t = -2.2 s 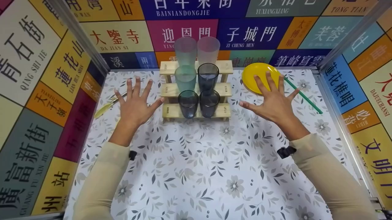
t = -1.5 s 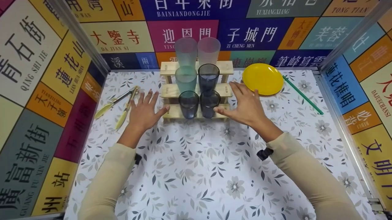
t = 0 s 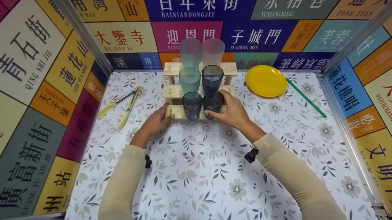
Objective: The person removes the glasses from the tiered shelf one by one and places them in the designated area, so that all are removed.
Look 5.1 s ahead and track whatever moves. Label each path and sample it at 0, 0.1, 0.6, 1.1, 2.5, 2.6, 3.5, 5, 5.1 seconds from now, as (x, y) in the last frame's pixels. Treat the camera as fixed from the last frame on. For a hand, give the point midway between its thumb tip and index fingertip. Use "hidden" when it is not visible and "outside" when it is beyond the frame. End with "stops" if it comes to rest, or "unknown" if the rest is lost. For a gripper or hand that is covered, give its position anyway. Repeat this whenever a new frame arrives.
dark translucent glass: (213, 105) (213, 105) (213, 105) (213, 104) (237, 102) (240, 101) (254, 100) stops
right hand: (215, 99) (215, 99) (213, 99) (214, 98) (238, 95) (241, 95) (256, 93) stops

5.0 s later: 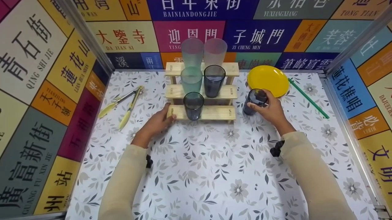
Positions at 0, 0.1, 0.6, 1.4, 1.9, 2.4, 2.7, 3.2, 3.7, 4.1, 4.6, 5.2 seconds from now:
right hand: (258, 94) (257, 95) (257, 95) (260, 92) (258, 86) (245, 87) (238, 91) (227, 97) (217, 102) (208, 104) (199, 103) (196, 101)

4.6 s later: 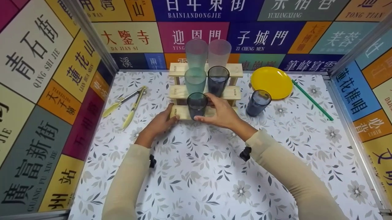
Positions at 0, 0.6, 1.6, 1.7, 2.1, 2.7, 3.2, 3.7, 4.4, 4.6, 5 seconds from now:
dark translucent glass: (197, 106) (197, 106) (197, 105) (196, 105) (196, 106) (199, 105) (204, 106) (211, 107) (223, 107) (227, 106) (235, 106)
right hand: (202, 104) (199, 101) (198, 100) (197, 99) (197, 99) (199, 98) (205, 99) (211, 101) (223, 101) (228, 100) (235, 100)

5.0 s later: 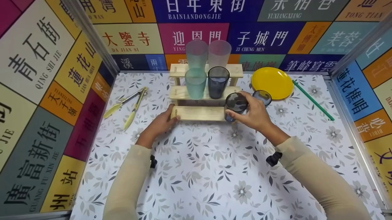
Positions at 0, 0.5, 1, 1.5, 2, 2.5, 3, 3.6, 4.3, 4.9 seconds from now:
dark translucent glass: (235, 106) (246, 110) (255, 113) (265, 115) (277, 114) (283, 108) (281, 103) stops
right hand: (235, 100) (246, 104) (254, 107) (265, 108) (276, 106) (285, 100) (283, 95) (280, 94) stops

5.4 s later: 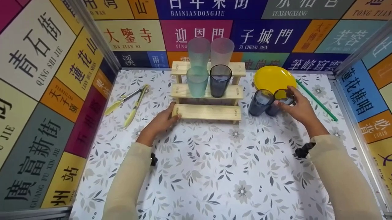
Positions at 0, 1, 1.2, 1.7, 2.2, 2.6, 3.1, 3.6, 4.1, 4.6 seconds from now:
right hand: (285, 91) (260, 75) (253, 74) (236, 74) (225, 75) (222, 74) (221, 72) stops

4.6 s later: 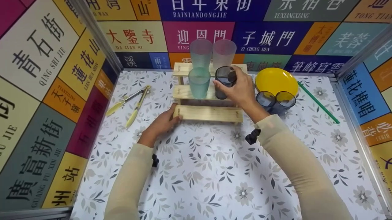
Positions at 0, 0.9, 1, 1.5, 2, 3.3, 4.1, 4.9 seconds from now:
dark translucent glass: (224, 82) (241, 81) (244, 81) (256, 82) (269, 83) (306, 86) (316, 90) (308, 98)
right hand: (225, 72) (242, 72) (245, 73) (257, 73) (270, 73) (308, 75) (318, 79) (310, 88)

